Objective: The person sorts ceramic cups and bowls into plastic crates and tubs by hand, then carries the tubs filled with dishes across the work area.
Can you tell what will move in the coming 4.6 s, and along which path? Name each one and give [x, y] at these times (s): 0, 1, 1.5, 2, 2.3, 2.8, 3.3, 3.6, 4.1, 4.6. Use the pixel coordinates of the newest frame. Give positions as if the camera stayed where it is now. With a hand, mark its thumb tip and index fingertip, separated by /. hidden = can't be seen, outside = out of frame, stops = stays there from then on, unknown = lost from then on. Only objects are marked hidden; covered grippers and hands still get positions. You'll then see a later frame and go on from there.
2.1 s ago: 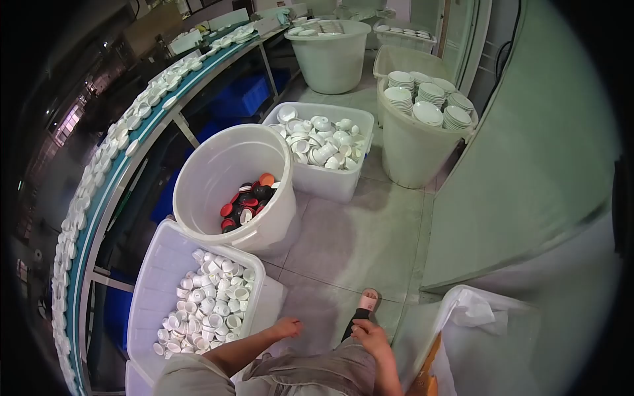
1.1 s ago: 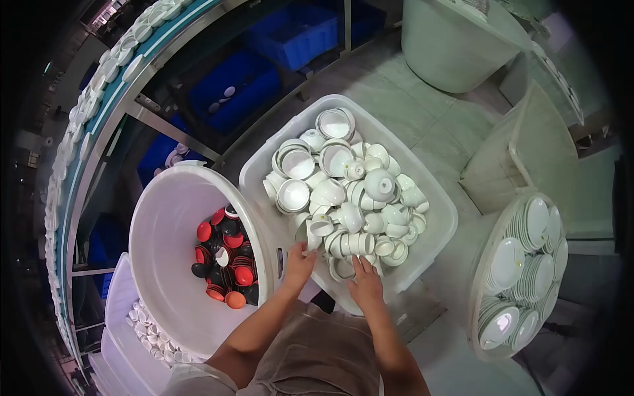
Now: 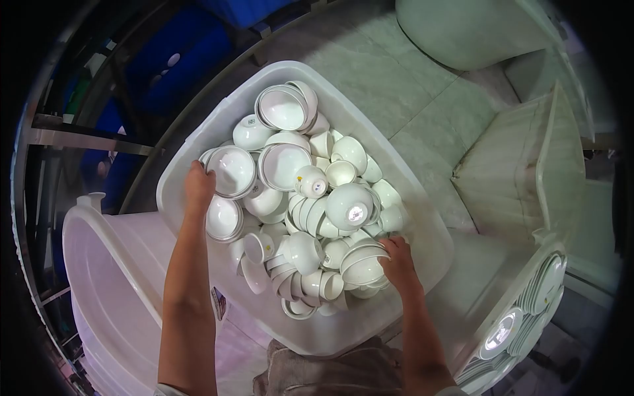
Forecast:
translucent rectangular tub of white bowls: [305, 208] [305, 208] [305, 208] [305, 208] [307, 216] [307, 243] [305, 273] [310, 271] [318, 277] [308, 326]
left hand: [211, 171]/[201, 167] [318, 327]/[302, 311] unknown
right hand: [380, 262]/[381, 242] [288, 112]/[298, 80] unknown

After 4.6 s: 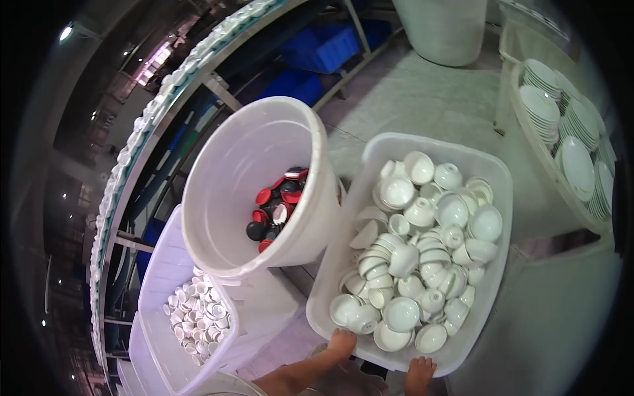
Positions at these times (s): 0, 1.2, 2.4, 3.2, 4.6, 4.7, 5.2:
translucent rectangular tub of white bowls: [414, 252] [416, 242] [416, 265] [378, 338] [340, 381] [335, 386] outside
left hand: [350, 343]/[351, 339] [347, 345]/[350, 342] [334, 353]/[336, 351] outside outside outside outside
right hand: [413, 366]/[414, 365] [412, 365]/[412, 365] [396, 377]/[395, 377] outside outside stops

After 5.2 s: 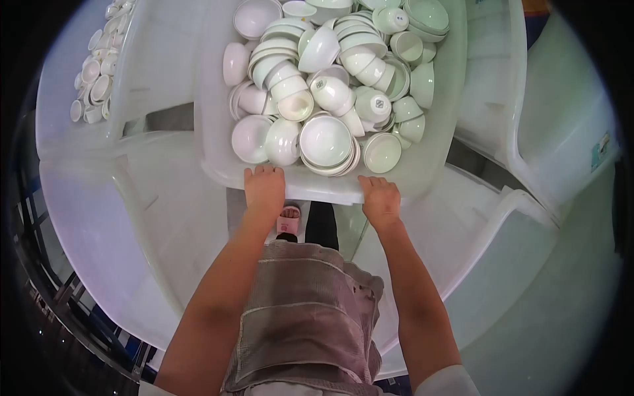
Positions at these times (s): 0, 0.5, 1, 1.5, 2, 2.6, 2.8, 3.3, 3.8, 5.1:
translucent rectangular tub of white bowls: [332, 79] [318, 147] [348, 56] [340, 44] [303, 125] [331, 82] [335, 36] [325, 47] [295, 130] [312, 85]
left hand: [273, 184]/[275, 178] [272, 196]/[274, 195] [277, 194]/[279, 191] [276, 188]/[273, 173] [267, 193]/[270, 192] [273, 199]/[276, 198] [274, 188]/[275, 184] [279, 205]/[271, 176] [265, 199]/[268, 198] [269, 199]/[269, 193]
right hand: [369, 192]/[363, 181] [367, 206]/[363, 200] [375, 202]/[373, 202] [373, 191]/[368, 183] [366, 203]/[359, 195] [375, 212]/[372, 209] [380, 201]/[374, 189] [374, 191]/[369, 179] [366, 210]/[360, 201] [370, 208]/[359, 196]

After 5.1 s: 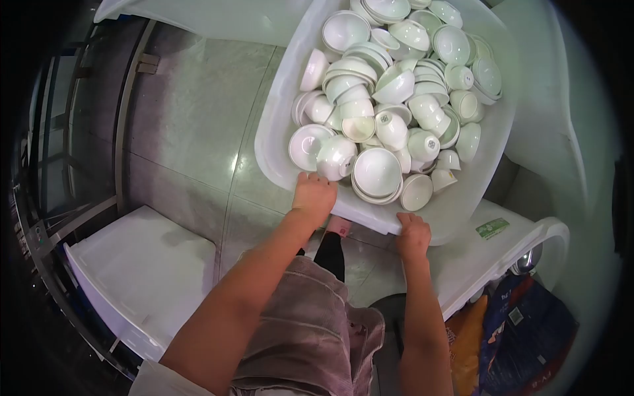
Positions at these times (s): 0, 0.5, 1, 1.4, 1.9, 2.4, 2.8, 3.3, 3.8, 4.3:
translucent rectangular tub of white bowls: [388, 109] [373, 168] [363, 199] [352, 217] [323, 284] [351, 247] [360, 206] [366, 243] [348, 282] [325, 283]
left hand: [323, 196]/[325, 192] [312, 210]/[316, 211] [296, 299]/[297, 297] [296, 300]/[298, 295] [293, 301]/[296, 298] [290, 307]/[293, 306] [291, 307]/[293, 302] [293, 292]/[295, 290] [280, 311]/[283, 311] [268, 341]/[269, 338]
right hand: [406, 229]/[400, 216] [398, 244]/[395, 236] [362, 316]/[360, 310] [363, 313]/[361, 308] [363, 314]/[361, 309] [357, 326]/[355, 322] [359, 323]/[358, 319] [363, 310]/[362, 310] [342, 334]/[340, 331] [315, 356]/[315, 353]

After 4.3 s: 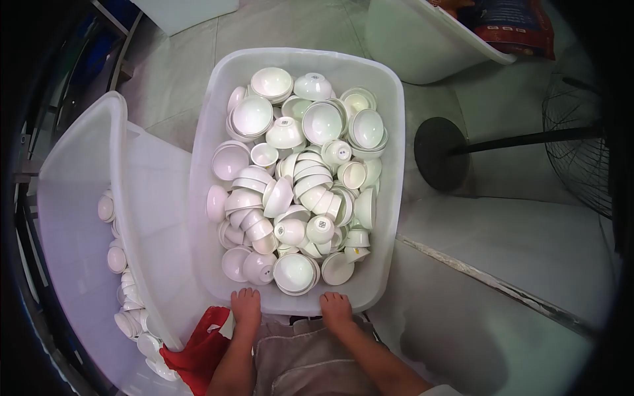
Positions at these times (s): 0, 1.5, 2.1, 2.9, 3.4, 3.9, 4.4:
translucent rectangular tub of white bowls: [297, 182] [301, 251] [290, 256] [304, 259] [302, 263] [280, 259] [281, 268]
left hand: [255, 300]/[256, 296] [291, 347]/[291, 344] [282, 315]/[284, 314] [298, 346]/[297, 344] [292, 321]/[293, 320] [267, 327]/[269, 326] [280, 360]/[278, 356]
right hand: [328, 307]/[325, 303] [348, 341]/[344, 338] [354, 305]/[348, 302] [356, 337]/[349, 331] [358, 310]/[352, 306] [333, 318]/[331, 317] [330, 355]/[329, 353]

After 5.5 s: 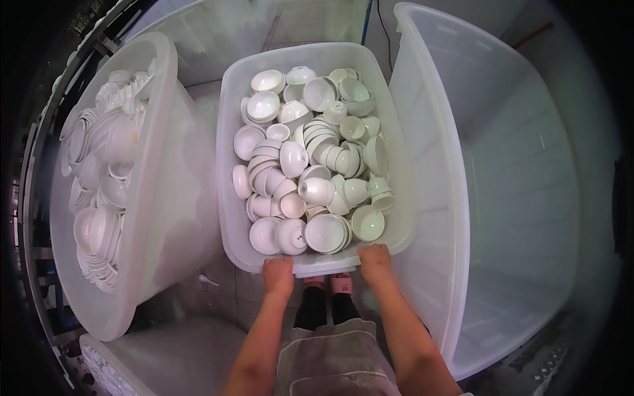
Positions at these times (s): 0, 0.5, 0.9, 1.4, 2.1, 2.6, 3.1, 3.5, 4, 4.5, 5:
translucent rectangular tub of white bowls: [314, 160] [303, 159] [301, 194] [303, 224] [305, 183] [321, 235] [317, 251] [322, 266] [330, 298] [339, 358] [341, 365]
left hand: [286, 269]/[289, 268] [285, 270]/[285, 268] [285, 271]/[287, 269] [281, 297]/[284, 295] [288, 276]/[289, 274] [286, 279]/[286, 278] [294, 347]/[297, 347] [312, 371]/[312, 369] [314, 369]/[315, 365] [294, 386]/[299, 383] outside
right hand: [363, 257]/[361, 258] [360, 259]/[356, 252] [361, 259]/[356, 255] [363, 288]/[360, 288] [366, 263]/[361, 251] [368, 267]/[365, 264] [369, 343]/[367, 341] [378, 364]/[376, 356] [379, 359]/[379, 359] [358, 390]/[357, 388] outside

